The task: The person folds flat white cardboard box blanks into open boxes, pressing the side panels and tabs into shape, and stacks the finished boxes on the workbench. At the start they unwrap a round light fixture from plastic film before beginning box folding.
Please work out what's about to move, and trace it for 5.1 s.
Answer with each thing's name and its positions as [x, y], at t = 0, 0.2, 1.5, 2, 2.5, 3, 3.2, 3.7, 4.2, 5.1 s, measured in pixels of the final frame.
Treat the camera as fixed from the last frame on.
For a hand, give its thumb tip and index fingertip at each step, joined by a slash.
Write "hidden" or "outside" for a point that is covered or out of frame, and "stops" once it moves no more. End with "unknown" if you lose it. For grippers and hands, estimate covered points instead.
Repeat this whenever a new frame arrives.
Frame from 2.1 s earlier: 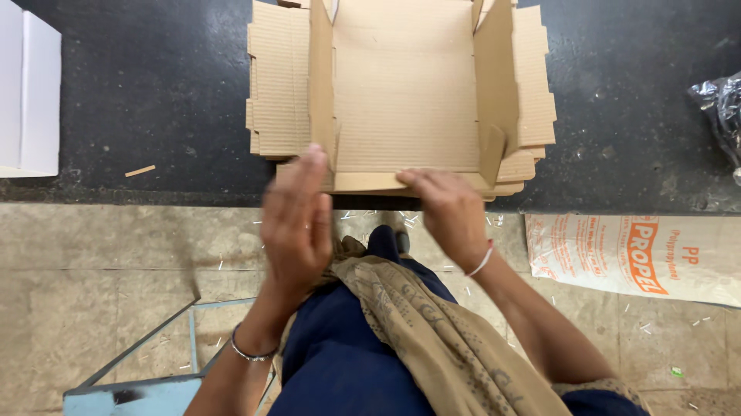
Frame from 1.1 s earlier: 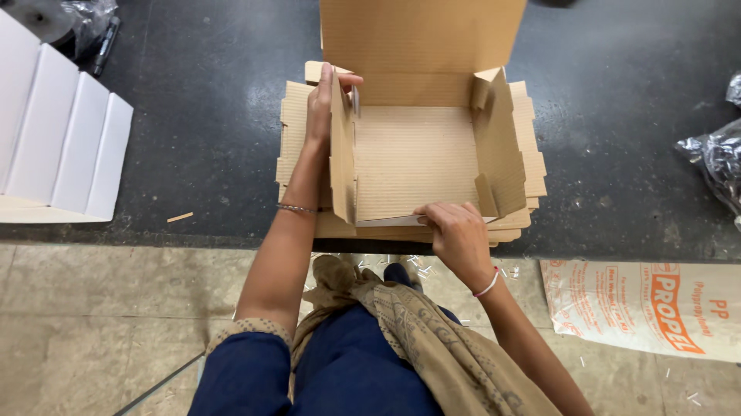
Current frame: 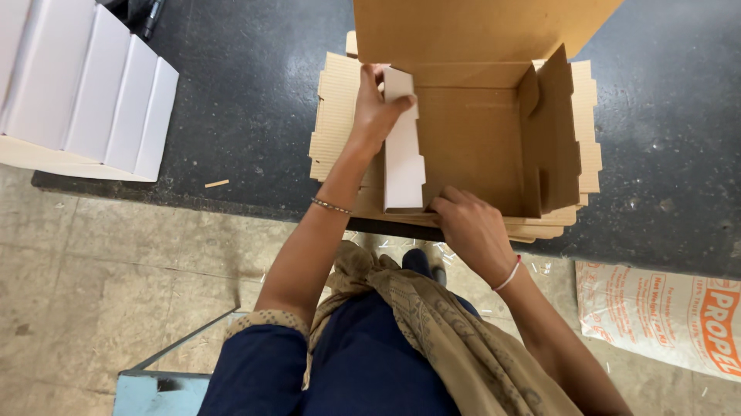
white cardboard mailer box: [469, 133] [466, 135] [467, 119] [505, 104] [503, 106] [464, 110] [456, 99] [453, 109] stops
left hand: [411, 97]/[390, 67] [398, 98]/[386, 63] [404, 98]/[365, 71] [466, 159]/[459, 131] [458, 160]/[451, 148] [402, 104]/[408, 102] [429, 134]/[438, 107] [394, 131]/[399, 113] [469, 192]/[455, 190] [471, 179]/[461, 173]
right hand: [439, 216]/[436, 211] [422, 228]/[435, 215] [416, 182]/[412, 155] [470, 177]/[477, 167] [465, 171]/[481, 176] [493, 179]/[481, 167] [612, 124]/[578, 90] [530, 188]/[528, 149] [550, 161]/[530, 150] [518, 172]/[499, 151]

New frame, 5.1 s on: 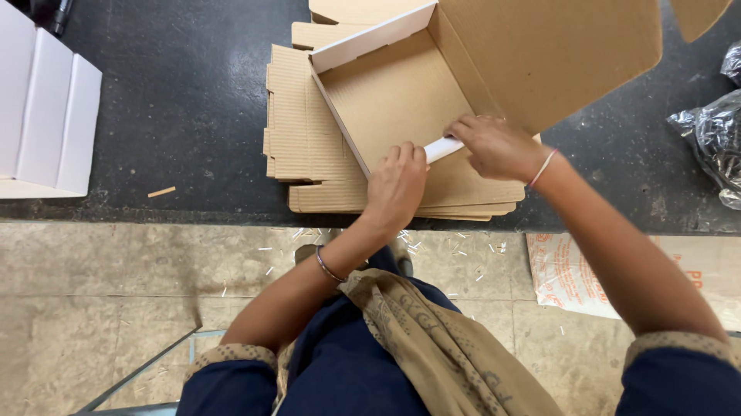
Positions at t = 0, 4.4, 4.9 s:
round light fixture in plastic film: [718, 141] outside [464, 78]
left hand: [427, 165]/[417, 160] [481, 112]/[445, 80] [101, 148]/[20, 116]
right hand: [469, 155]/[451, 136] outside [510, 48]/[499, 8]

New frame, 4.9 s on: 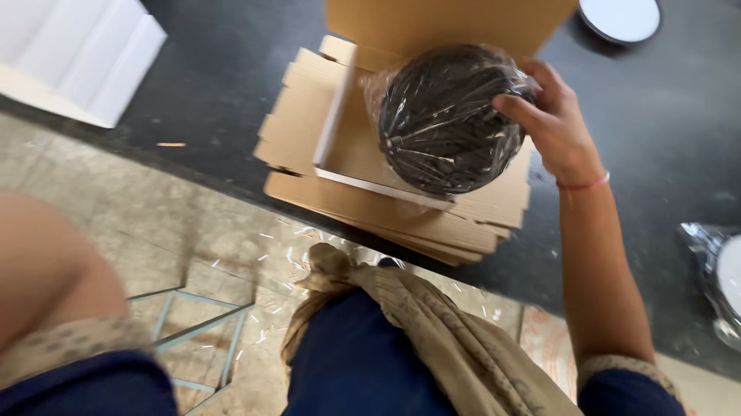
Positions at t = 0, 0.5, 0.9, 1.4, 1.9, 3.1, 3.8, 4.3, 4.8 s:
white cardboard mailer box: [370, 127] [370, 127] [406, 80] [397, 87] [400, 127] [418, 39] [417, 30] [412, 24] [417, 32]
round light fixture in plastic film: [449, 119] [397, 139] [397, 139] [397, 139] hidden hidden hidden hidden hidden
right hand: [501, 105]/[503, 69] [432, 89]/[423, 70] [543, 20]/[574, 4] [505, 92]/[519, 59] [442, 228]/[459, 158] outside [561, 5]/outside [526, 43]/[547, 11] [521, 70]/[547, 42]

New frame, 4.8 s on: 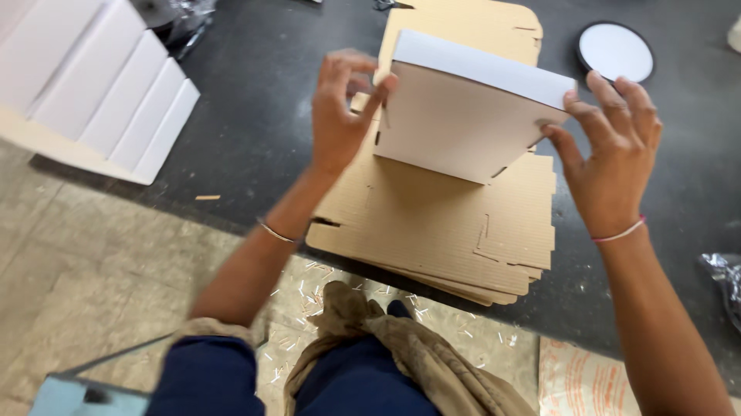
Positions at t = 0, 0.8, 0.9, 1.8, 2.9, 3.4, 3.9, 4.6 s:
white cardboard mailer box: [463, 110] [437, 192] [427, 202] outside hidden hidden hidden hidden
left hand: [394, 81]/[378, 78] [422, 250]/[412, 220] [422, 251]/[408, 231] outside unknown
right hand: [549, 132]/[572, 108] [636, 128]/[590, 156] [625, 141]/[581, 170] [530, 190]/[512, 207] [399, 171]/[402, 147] [365, 255]/[380, 216] [404, 283]/[440, 241] [410, 331]/[412, 315]

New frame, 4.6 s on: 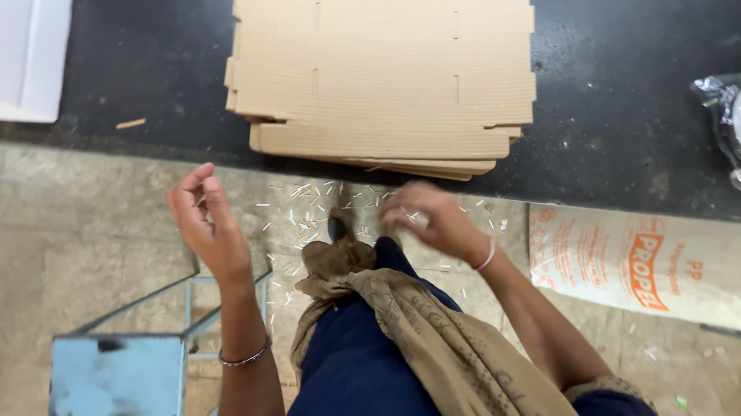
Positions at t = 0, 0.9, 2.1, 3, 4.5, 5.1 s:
white cardboard mailer box: [384, 58] [389, 50] [396, 34] [408, 57] [371, 52] [376, 66]
left hand: [210, 179]/[209, 167] [262, 100]/[230, 85] [375, 119]/[364, 77] outside [214, 79]/[233, 80] [311, 144]/[316, 109]
right hand: [390, 226]/[391, 211] [504, 94]/[536, 77] [415, 110]/[446, 72] [478, 26]/[479, 26] [550, 133]/[517, 128] [365, 178]/[355, 157]

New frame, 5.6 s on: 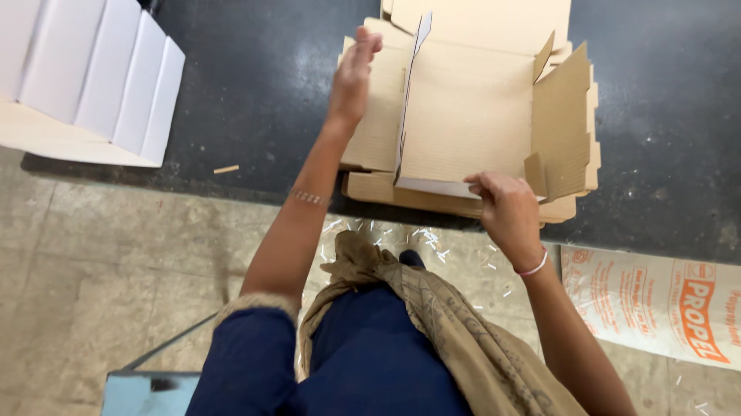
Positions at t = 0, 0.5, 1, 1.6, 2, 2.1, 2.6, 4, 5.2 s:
white cardboard mailer box: [475, 110] [467, 116] [466, 119] [476, 121] [471, 122] [468, 120] [494, 99] [473, 98] [464, 92]
left hand: [362, 32]/[379, 33] [398, 4]/[424, 33] [397, 43]/[403, 40] [427, 92]/[403, 42] [417, 86]/[397, 28] [412, 82]/[397, 26] [413, 122]/[389, 102] [421, 103]/[437, 67] [451, 166]/[437, 157]
right hand: [483, 190]/[468, 183] [477, 195]/[462, 186] [476, 192]/[465, 183] [472, 192]/[461, 185] [473, 199]/[460, 190] [463, 200]/[458, 187] [461, 172]/[461, 162] [621, 163]/[605, 132] [532, 168]/[515, 156]

